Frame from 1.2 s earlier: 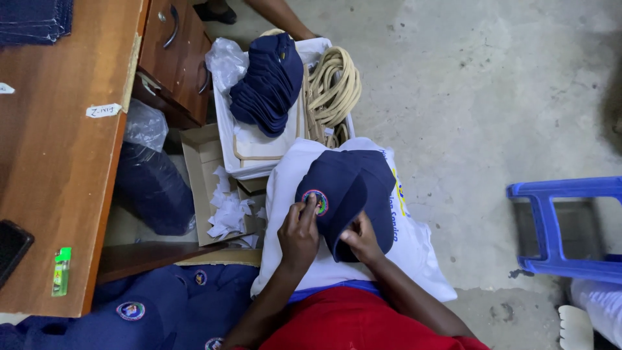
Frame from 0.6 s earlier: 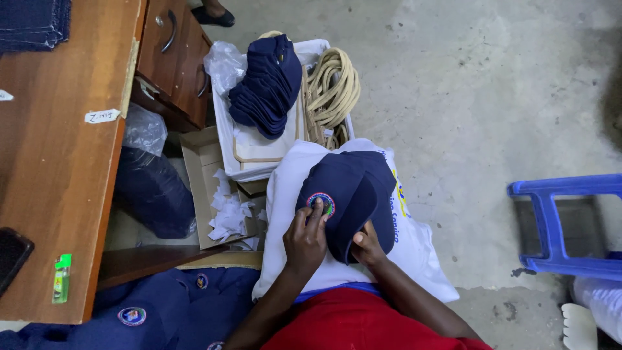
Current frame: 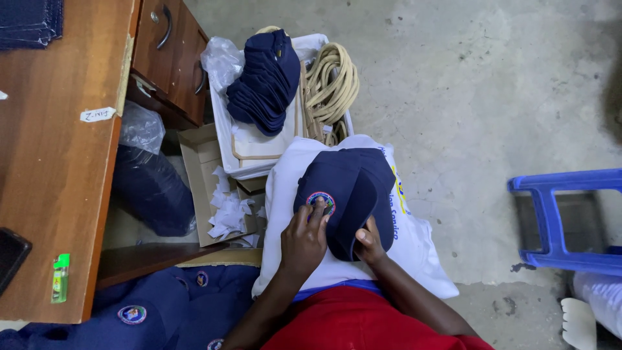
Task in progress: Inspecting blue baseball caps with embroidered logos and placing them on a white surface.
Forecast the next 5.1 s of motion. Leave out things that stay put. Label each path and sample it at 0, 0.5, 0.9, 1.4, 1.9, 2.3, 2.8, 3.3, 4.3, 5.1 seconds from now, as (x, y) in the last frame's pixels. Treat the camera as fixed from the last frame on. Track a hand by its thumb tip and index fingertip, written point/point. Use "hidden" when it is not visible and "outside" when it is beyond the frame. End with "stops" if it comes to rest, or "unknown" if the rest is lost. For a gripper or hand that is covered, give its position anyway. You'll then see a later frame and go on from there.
navy baseball cap with round embroidered logo: (335, 199) (335, 199) (335, 200) (336, 199) (336, 198) (336, 199) (335, 199) (334, 199) (338, 198) (340, 188)
left hand: (327, 217)/(323, 200) (324, 217)/(321, 201) (328, 216)/(323, 199) (324, 216)/(321, 198) (326, 217)/(322, 200) (323, 217)/(322, 201) (321, 217)/(323, 202) (326, 217)/(323, 202) (319, 225)/(325, 220) (362, 255)/(345, 220)
right hand: (358, 228)/(356, 203) (356, 230)/(354, 202) (354, 231)/(351, 202) (347, 232)/(348, 200) (352, 232)/(351, 200) (352, 232)/(350, 201) (353, 234)/(352, 201) (350, 237)/(352, 201) (369, 226)/(357, 196) (372, 227)/(350, 216)

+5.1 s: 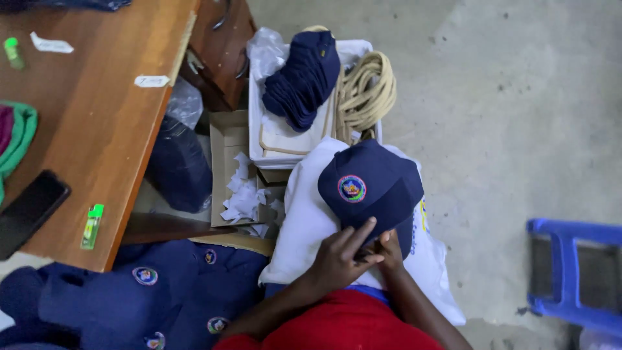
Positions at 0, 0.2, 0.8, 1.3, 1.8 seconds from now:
navy baseball cap with round embroidered logo: (369, 189) (354, 186) outside hidden hidden
navy baseball cap with round embroidered logo: (404, 226) (404, 226) (404, 226) (377, 200) (383, 195)
left hand: (383, 257)/(372, 219) (344, 224)/(346, 207) (139, 248)/(167, 250) (349, 209)/(352, 209) (362, 235)/(367, 223)
right hand: (392, 233)/(371, 219) (395, 218)/(375, 212) (365, 217)/(355, 214) (381, 249)/(371, 238) (376, 239)/(389, 228)

